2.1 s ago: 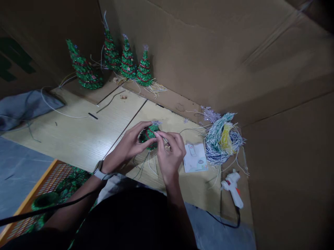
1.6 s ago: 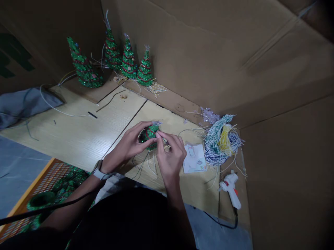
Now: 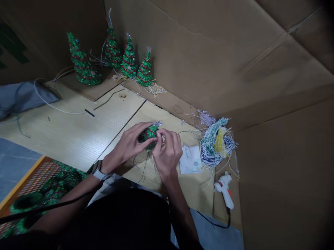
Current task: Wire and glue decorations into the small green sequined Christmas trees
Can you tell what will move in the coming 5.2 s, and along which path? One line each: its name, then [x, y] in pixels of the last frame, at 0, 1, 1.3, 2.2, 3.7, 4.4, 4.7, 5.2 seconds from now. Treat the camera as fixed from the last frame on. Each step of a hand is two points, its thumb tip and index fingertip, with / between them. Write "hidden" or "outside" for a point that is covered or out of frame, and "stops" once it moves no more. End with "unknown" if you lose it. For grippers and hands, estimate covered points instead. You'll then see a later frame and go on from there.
green sequined Christmas tree with star: [149, 137] [153, 163] [154, 163] [154, 159] [157, 158] [156, 156] [156, 155] [155, 152]
thin green-and-white wire: [162, 140] [171, 150] [174, 151] [172, 150] hidden [182, 151] [181, 152] [191, 150]
left hand: [155, 139]/[155, 124] [158, 159]/[163, 135] [159, 159]/[163, 138] [158, 160]/[162, 135] [162, 158]/[169, 138] [161, 155]/[167, 136] [161, 156]/[168, 135] [160, 152]/[163, 132]
right hand: [161, 134]/[158, 132] [171, 151]/[166, 145] [175, 154]/[173, 144] [172, 153]/[169, 146] [173, 155]/[166, 142] [173, 149]/[169, 146] [173, 150]/[169, 148] [196, 153]/[193, 152]

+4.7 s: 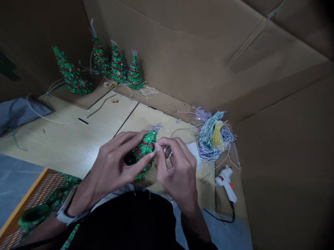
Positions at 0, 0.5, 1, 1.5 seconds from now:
green sequined Christmas tree with star: [144, 154] [144, 151] [127, 148] [125, 152]
wooden-handled awl: hidden [158, 149] [158, 149] [158, 132]
thin green-and-white wire: [166, 149] [176, 145] [180, 131] [182, 130]
left hand: [150, 155]/[153, 134] [149, 151]/[150, 131] [135, 143]/[131, 131] [129, 147]/[128, 131]
right hand: [160, 147]/[156, 146] [182, 148]/[178, 148] [172, 137]/[169, 130] [167, 138]/[166, 137]

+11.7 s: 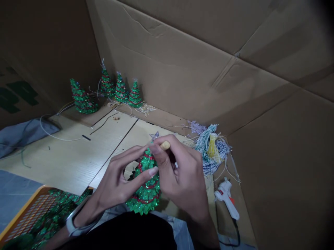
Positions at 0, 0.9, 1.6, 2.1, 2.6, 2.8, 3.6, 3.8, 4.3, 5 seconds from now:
green sequined Christmas tree with star: [146, 182] [143, 169] [130, 166] [138, 153] [140, 150] stops
wooden-handled awl: [162, 147] [208, 144] [185, 155] stops
thin green-and-white wire: [172, 141] [172, 141] [173, 146] [170, 150] [170, 162] [158, 170] [145, 170] [146, 167] [142, 161] [142, 143]
left hand: [153, 171]/[157, 146] [148, 160]/[147, 141] [133, 156]/[130, 141] [142, 152]/[140, 140] [139, 154]/[137, 142] [147, 164]/[148, 150] [141, 170]/[139, 167] [140, 168]/[140, 166] [140, 162]/[137, 163] [131, 149]/[131, 146]
right hand: [153, 147]/[150, 152] [210, 141]/[198, 143] [176, 155]/[175, 153] [169, 151]/[169, 153] [167, 162]/[168, 164] [156, 172]/[157, 174] [144, 174]/[142, 171] [146, 170]/[144, 168] [144, 163]/[140, 161] [147, 146]/[144, 146]

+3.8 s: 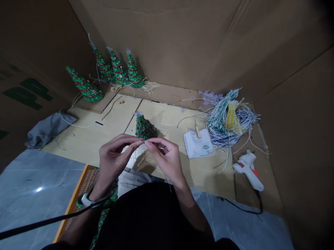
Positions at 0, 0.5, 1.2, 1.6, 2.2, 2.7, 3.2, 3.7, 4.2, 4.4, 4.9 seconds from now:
thin green-and-white wire: [147, 142] [145, 138] [146, 122] [150, 123] [149, 127] [151, 126] [150, 127] [150, 127] [148, 124] [149, 124] [149, 127]
left hand: [141, 143]/[142, 141] [141, 137]/[139, 139] [132, 126]/[132, 124] [141, 129]/[139, 115] stops
right hand: [146, 144]/[145, 142] [145, 138]/[141, 136] [147, 122]/[144, 122] [146, 122]/[145, 122] [146, 125]/[141, 121] [146, 123]/[143, 120] [146, 124]/[141, 120] [143, 125]/[143, 122] [143, 121]/[139, 116] [142, 121]/[140, 114] [146, 123]/[145, 117]

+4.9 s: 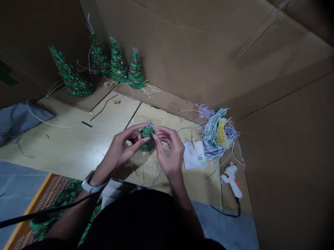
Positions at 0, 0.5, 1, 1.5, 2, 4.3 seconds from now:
thin green-and-white wire: [158, 140] [159, 140] [159, 135] [157, 134] [158, 133] [184, 137]
left hand: [148, 139]/[148, 125] [149, 139]/[148, 126] [148, 138]/[148, 125] [148, 139]/[148, 125] [156, 137]/[154, 131] unknown
right hand: [158, 136]/[157, 130] [157, 141]/[158, 138] [154, 136]/[152, 134] [153, 134]/[151, 133] [154, 132]/[153, 130] [193, 44]/[188, 36]

